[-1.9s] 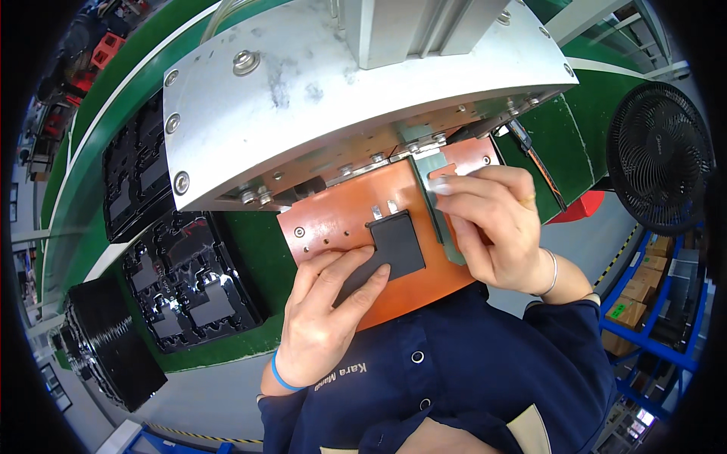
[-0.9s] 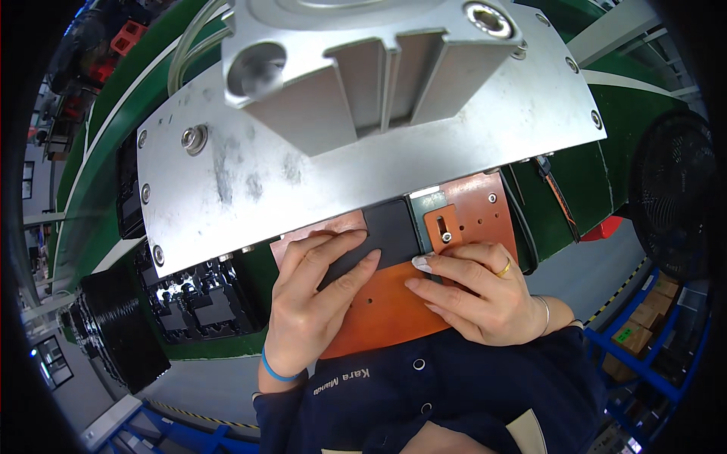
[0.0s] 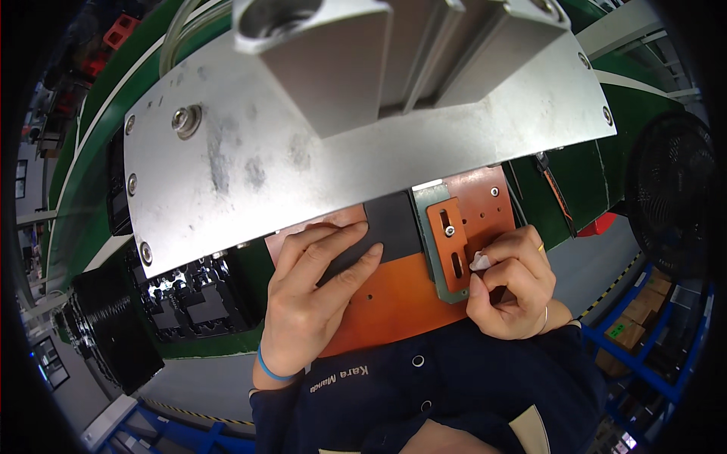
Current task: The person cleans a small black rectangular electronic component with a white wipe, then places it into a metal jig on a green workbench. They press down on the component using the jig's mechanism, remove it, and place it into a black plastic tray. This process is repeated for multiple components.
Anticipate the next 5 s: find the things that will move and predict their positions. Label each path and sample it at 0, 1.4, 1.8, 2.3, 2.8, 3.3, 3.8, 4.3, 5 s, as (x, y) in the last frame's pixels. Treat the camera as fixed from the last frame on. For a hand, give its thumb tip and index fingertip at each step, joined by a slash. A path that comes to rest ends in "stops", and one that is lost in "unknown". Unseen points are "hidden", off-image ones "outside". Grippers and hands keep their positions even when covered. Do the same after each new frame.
black L-shaped battery: (384, 230) (383, 236) (414, 288) (408, 370) (340, 301) (354, 316) stops
digital caliper: (550, 179) (550, 179) (550, 179) (550, 179) (539, 157) (534, 224) (491, 257) (495, 272) (495, 299)
left hand: (353, 277)/(376, 246) (350, 278)/(378, 245) (370, 316)/(403, 307) (372, 358)/(390, 304) (344, 270)/(324, 258) (357, 281)/(336, 273) (362, 284)/(342, 277) (360, 284)/(340, 277) (356, 282)/(335, 272)
right hand: (469, 276)/(484, 282) (440, 289)/(439, 252) (419, 285)/(425, 280) (442, 322)/(430, 324) (547, 178)/(554, 165) (530, 236)/(562, 191) (490, 251)/(514, 209) (488, 252)/(513, 206) (486, 259)/(508, 218)

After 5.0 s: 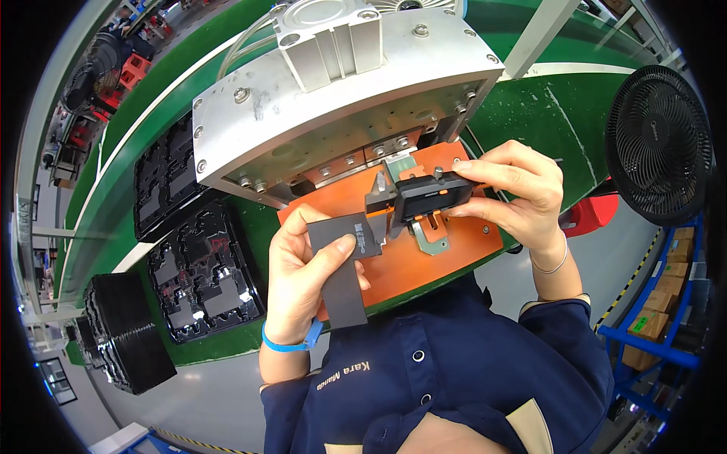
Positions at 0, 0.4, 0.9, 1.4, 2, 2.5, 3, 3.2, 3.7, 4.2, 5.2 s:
black L-shaped battery: (342, 253) (345, 251) (228, 271) (209, 239) (203, 244) stops
black L-shaped battery: (224, 299) (224, 299) hidden hidden (226, 300) (376, 254) (376, 254) (379, 254) (372, 208) stops
digital caliper: (437, 194) (509, 169) (563, 150) (533, 144) (524, 152) stops
left hand: (349, 236)/(332, 230) (350, 232)/(334, 229) (232, 284)/(223, 263) (226, 253)/(205, 234) (230, 288)/(214, 304) (370, 262)/(350, 246) (354, 299)/(369, 268) (349, 296)/(370, 261) (343, 254)/(364, 215) stops

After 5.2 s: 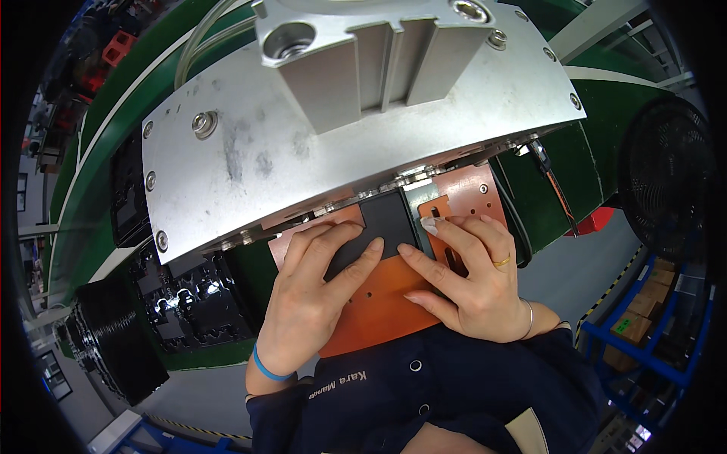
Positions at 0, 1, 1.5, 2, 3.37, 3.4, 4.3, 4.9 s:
black L-shaped battery: (382, 229) (384, 246) (284, 319) (218, 312) (211, 314) stops
black L-shaped battery: (169, 329) (169, 329) (169, 329) (169, 329) (162, 329) (160, 330) (379, 286) (377, 288)
left hand: (344, 286)/(378, 242) (350, 280)/(353, 248) (262, 332)/(257, 316) (204, 309)/(202, 300) (147, 320)/(152, 332) (146, 322)/(152, 334) (359, 315)/(370, 299) (358, 316)/(373, 300)
right hand: (416, 293)/(412, 254) (428, 285)/(431, 257) (458, 274)/(458, 266) (466, 265)/(465, 257) (454, 275)/(454, 270) (453, 275)/(454, 269) (404, 264)/(395, 250) (402, 262)/(380, 250)

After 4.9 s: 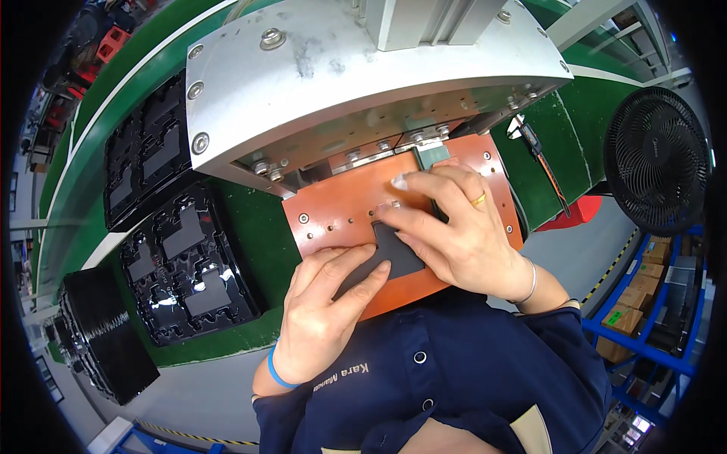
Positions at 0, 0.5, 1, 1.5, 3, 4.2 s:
black L-shaped battery: (387, 254) (387, 256) (389, 251) (390, 250) (389, 202) (392, 194)
left hand: (367, 288)/(384, 267) (365, 294)/(384, 268) (366, 291)/(385, 269) (364, 290)/(386, 269) (365, 248)/(382, 218) (368, 238)/(386, 210)
right hand: (411, 230)/(391, 214) (411, 233)/(388, 221) (432, 224)/(424, 216) (437, 218)/(423, 204) (442, 241)/(440, 225) (451, 230)/(463, 220)

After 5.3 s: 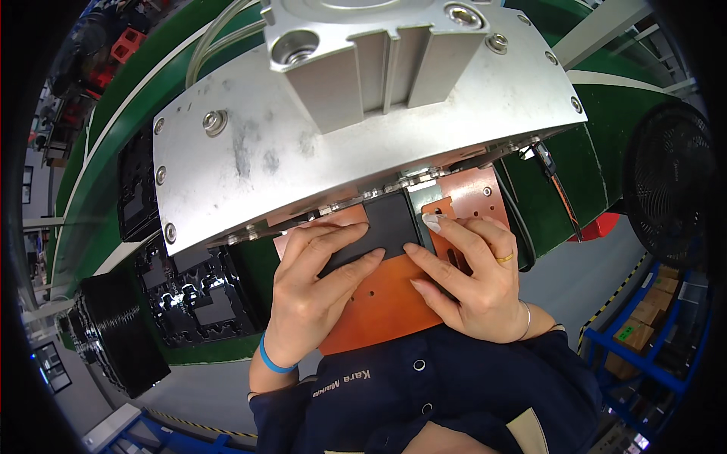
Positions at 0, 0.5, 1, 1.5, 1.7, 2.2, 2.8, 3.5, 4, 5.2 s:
black L-shaped battery: (383, 228) (384, 229) (384, 227) (384, 228) (384, 255) (405, 282) (341, 288) (345, 283) stops
digital caliper: (550, 174) (550, 174) (550, 174) (550, 174) (550, 174) (550, 174) (550, 174) (574, 177) (482, 230) (471, 249)
left hand: (358, 275)/(378, 250) (357, 275)/(377, 250) (360, 274)/(378, 249) (358, 273)/(374, 248) (355, 302)/(374, 280) (355, 320)/(355, 277) (352, 288)/(341, 270) (353, 279)/(344, 258) (364, 286)/(353, 271) (357, 285)/(349, 266)
right hand: (425, 281)/(419, 252) (424, 280)/(418, 251) (424, 278)/(418, 249) (430, 276)/(425, 248) (449, 270)/(460, 234) (427, 282)/(414, 274) (561, 177)/(568, 156) (574, 203)/(587, 169) (485, 246)/(506, 200) (472, 261)/(497, 220)

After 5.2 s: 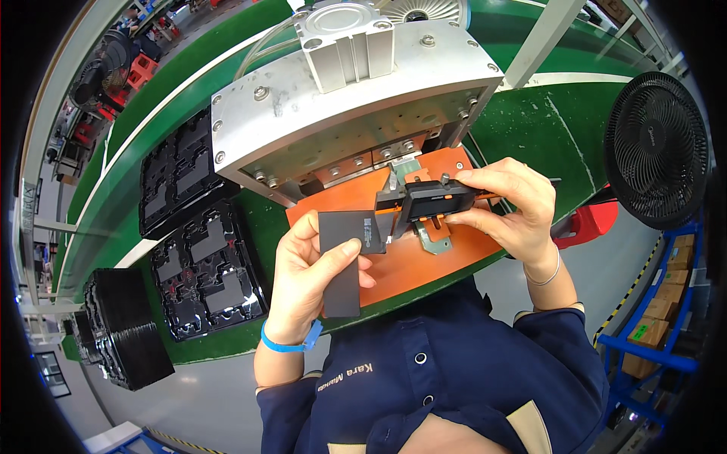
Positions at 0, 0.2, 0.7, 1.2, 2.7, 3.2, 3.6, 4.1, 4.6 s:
black L-shaped battery: (209, 241) (209, 241) (209, 241) (209, 241) (195, 191) (191, 173) stops
black L-shaped battery: (226, 295) (226, 295) (226, 295) (226, 295) (208, 252) hidden hidden hidden hidden
black L-shaped battery: (345, 246) (345, 245) (324, 252) (180, 304) (152, 273) hidden hidden hidden hidden
black L-shaped battery: hidden hidden hidden hidden hidden (178, 263) (178, 263) (173, 265) (368, 250)
digital caliper: (442, 199) (440, 197) (481, 190) (534, 149) (526, 153) (524, 154) (524, 155) (521, 154) (503, 151)
black plastic tray: (206, 271) (206, 271) (206, 271) (206, 271) (175, 234) (185, 164) (180, 169) stops
left hand: (353, 242)/(346, 229) (353, 240)/(345, 228) (318, 257)/(311, 245) (188, 316)/(181, 296) (126, 271)/(123, 261) (143, 199)/(132, 201) (148, 213)/(149, 221) (171, 253)/(165, 268) (365, 248)/(335, 257)
right hand: (451, 220)/(460, 173) (450, 218)/(460, 172) (489, 209)/(504, 163) (536, 162)/(541, 149) (527, 164)/(534, 149) (524, 164)/(531, 151) (526, 164)/(532, 151) (522, 163)/(532, 148) (484, 200)/(483, 186)

